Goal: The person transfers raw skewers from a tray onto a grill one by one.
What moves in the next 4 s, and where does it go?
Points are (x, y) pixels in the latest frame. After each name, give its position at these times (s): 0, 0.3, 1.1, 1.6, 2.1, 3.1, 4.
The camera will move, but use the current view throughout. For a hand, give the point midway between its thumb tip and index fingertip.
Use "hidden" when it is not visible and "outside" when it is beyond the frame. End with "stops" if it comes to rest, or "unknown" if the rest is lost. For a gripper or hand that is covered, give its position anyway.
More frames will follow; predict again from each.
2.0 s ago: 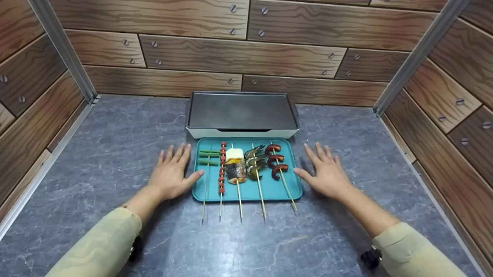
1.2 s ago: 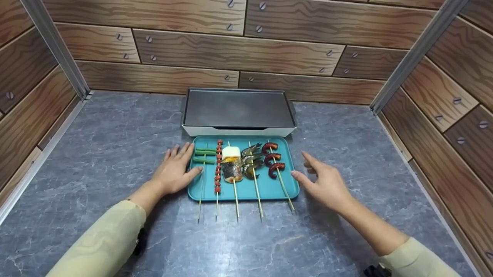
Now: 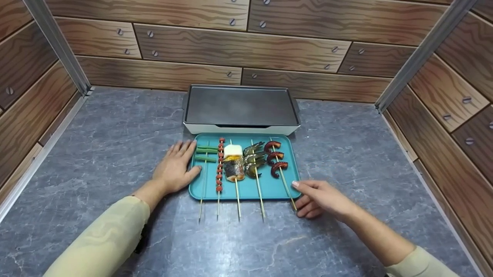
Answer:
dark red curled sausage skewer: (277, 159) (277, 159) (278, 159) (278, 159) (278, 157) (285, 153) (289, 120)
right hand: (298, 187) (297, 189) (290, 197) (290, 196) (292, 194) (300, 194) (301, 160)

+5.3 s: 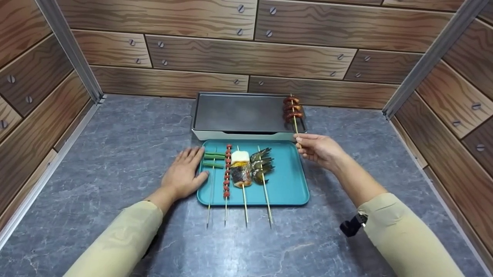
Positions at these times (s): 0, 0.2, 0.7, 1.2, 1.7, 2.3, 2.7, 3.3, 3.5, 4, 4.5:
right hand: (302, 141) (301, 141) (299, 140) (300, 141) (307, 152) (297, 188) (283, 199) (275, 203) (274, 206) (277, 206) (280, 205)

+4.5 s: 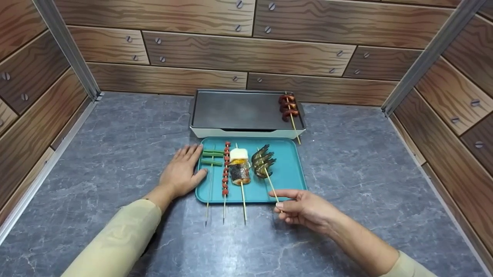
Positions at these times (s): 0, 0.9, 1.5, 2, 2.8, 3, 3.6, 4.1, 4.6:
gray-green shrimp skewer: (263, 163) (269, 143) (267, 115) (270, 101) (266, 106) stops
right hand: (279, 202) (286, 188) (280, 155) (279, 134) (274, 131) (273, 132) (272, 135) (273, 138) (277, 153)

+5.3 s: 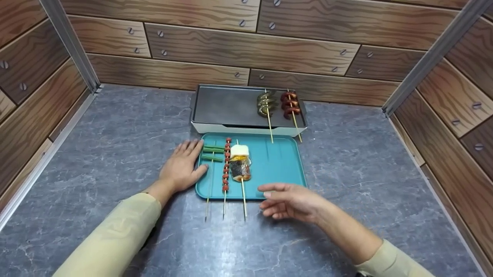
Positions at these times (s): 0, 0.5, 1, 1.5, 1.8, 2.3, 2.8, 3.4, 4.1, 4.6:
fish and white cube skewer: (240, 165) (240, 165) (240, 165) (241, 165) (242, 164) (244, 164) (247, 160) (254, 145) (248, 107) (248, 104)
right hand: (268, 195) (258, 202) (252, 202) (252, 204) (252, 204) (255, 203) (258, 202) (266, 191) (257, 147) (252, 134)

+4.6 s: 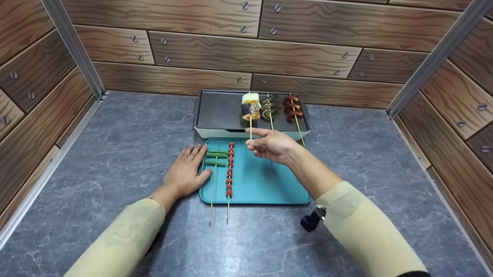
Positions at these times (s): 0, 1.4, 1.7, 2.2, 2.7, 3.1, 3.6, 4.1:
left hand: (217, 160) (217, 160) (217, 160) (217, 161) (214, 158) (208, 158) (206, 178) (214, 205)
right hand: (255, 139) (266, 147) (284, 153) (304, 163) (300, 166) stops

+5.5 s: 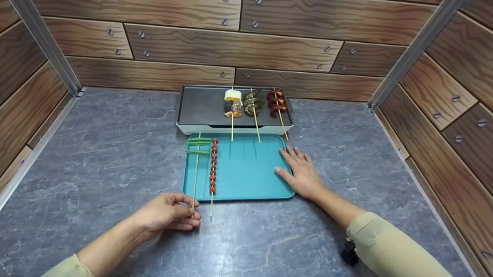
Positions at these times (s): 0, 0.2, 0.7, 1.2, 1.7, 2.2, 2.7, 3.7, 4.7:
green pepper skewer: (198, 151) (198, 146) (194, 117) (189, 95) (190, 96) (191, 99) stops
left hand: (207, 210) (205, 207) (202, 178) (199, 150) (201, 142) (201, 141) (195, 148) (217, 214) (227, 209)

